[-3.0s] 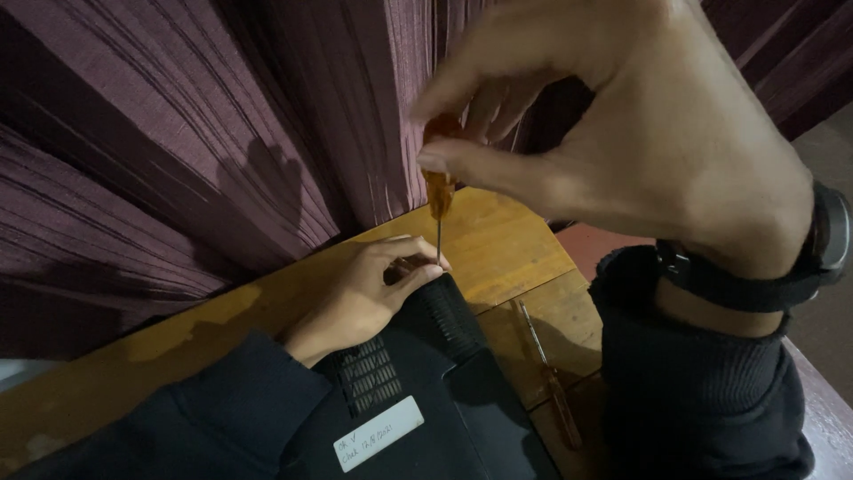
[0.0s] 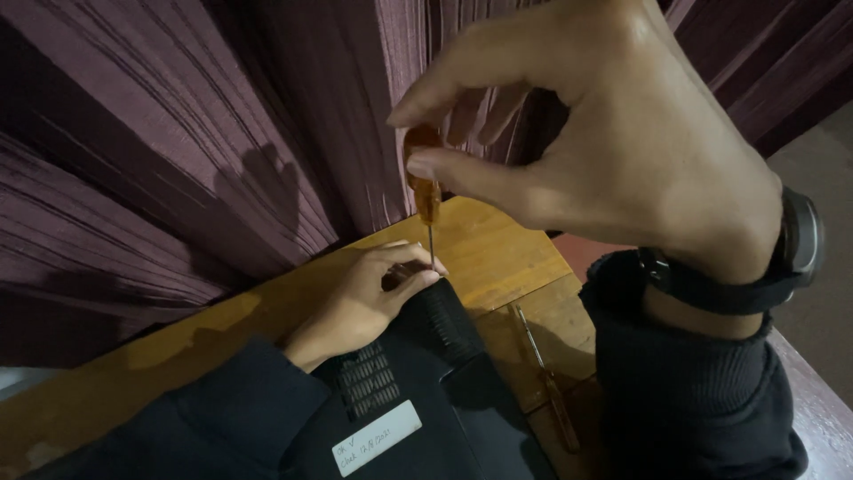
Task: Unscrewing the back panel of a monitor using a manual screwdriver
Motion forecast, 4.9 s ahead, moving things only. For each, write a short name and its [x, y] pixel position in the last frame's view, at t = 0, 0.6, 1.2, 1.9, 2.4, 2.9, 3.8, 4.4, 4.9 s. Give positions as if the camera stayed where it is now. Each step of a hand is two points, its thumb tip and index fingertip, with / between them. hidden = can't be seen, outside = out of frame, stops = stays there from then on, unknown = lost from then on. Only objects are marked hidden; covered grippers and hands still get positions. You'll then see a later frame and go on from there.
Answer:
orange-handled screwdriver: [428, 200] [444, 205] [447, 202] [445, 202] [444, 203] [443, 207] [447, 198] stops
right hand: [402, 159]/[412, 133] [409, 168]/[421, 147] [419, 159]/[426, 144] [411, 167]/[429, 142] [412, 174]/[424, 136] [417, 163]/[428, 137] [426, 155]/[429, 124] [411, 155]/[428, 130] [415, 150]/[427, 133]

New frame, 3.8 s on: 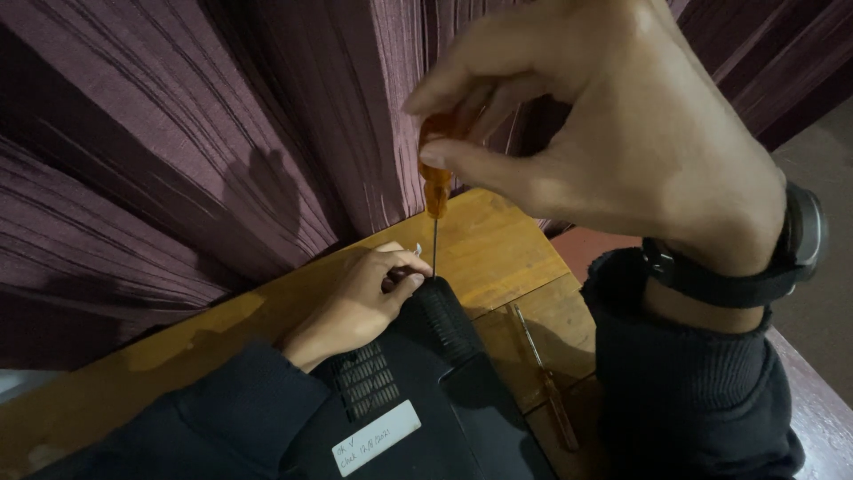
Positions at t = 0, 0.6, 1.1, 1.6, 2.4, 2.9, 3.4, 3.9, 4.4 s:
right hand: [417, 156]/[419, 126] [401, 155]/[418, 132] [405, 150]/[417, 135] [398, 164]/[417, 137] [400, 165]/[416, 133] [401, 166]/[419, 139] [402, 162]/[414, 134] [411, 147]/[411, 121] [419, 139]/[418, 120]

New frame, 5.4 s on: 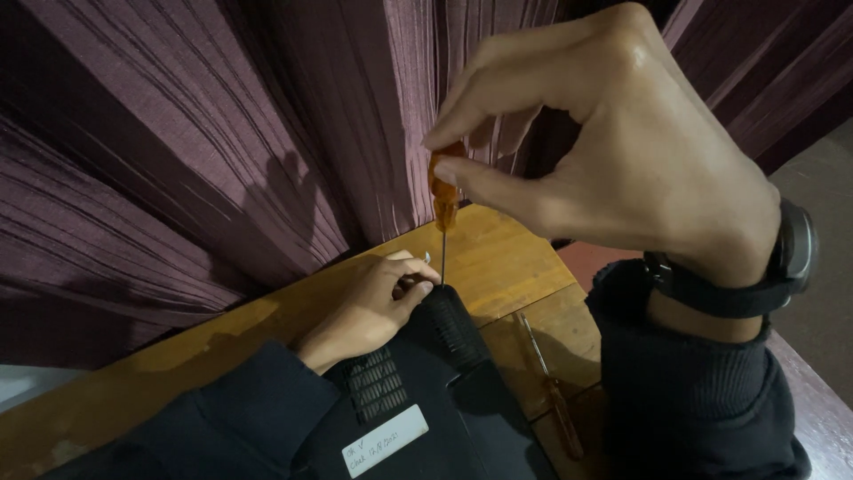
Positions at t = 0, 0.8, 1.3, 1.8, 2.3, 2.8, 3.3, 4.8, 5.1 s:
orange-handled screwdriver: [445, 211] [443, 211] [445, 208] [446, 207] [447, 208] [446, 210] [444, 210] [455, 213] [466, 236]
right hand: [425, 169]/[435, 151] [422, 172]/[425, 141] [422, 168]/[431, 137] [427, 164]/[433, 137] [425, 174]/[436, 140] [422, 182]/[436, 141] [418, 176]/[435, 144] [430, 143]/[446, 129] [433, 158]/[443, 148]

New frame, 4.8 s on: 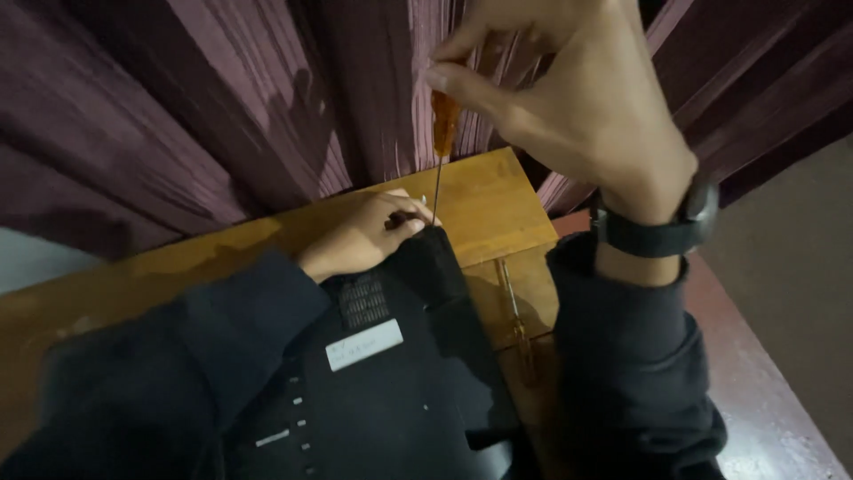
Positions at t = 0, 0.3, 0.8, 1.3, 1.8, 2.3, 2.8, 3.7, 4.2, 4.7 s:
orange-handled screwdriver: [443, 141] [448, 159] [442, 119] [415, 114] [395, 147] [410, 141] [407, 141] [407, 147] stops
left hand: [422, 221]/[437, 225] [424, 231]/[438, 233] [434, 211]/[449, 212] [426, 205]/[443, 210] [410, 223]/[425, 223] stops
right hand: [426, 74]/[441, 61] [425, 84]/[433, 75] [423, 39]/[418, 24] [385, 43]/[394, 19] [353, 79]/[353, 58] [401, 59]/[396, 35] [391, 62]/[391, 34] [390, 76]/[390, 55] [401, 70]/[398, 50] [401, 73]/[398, 49]

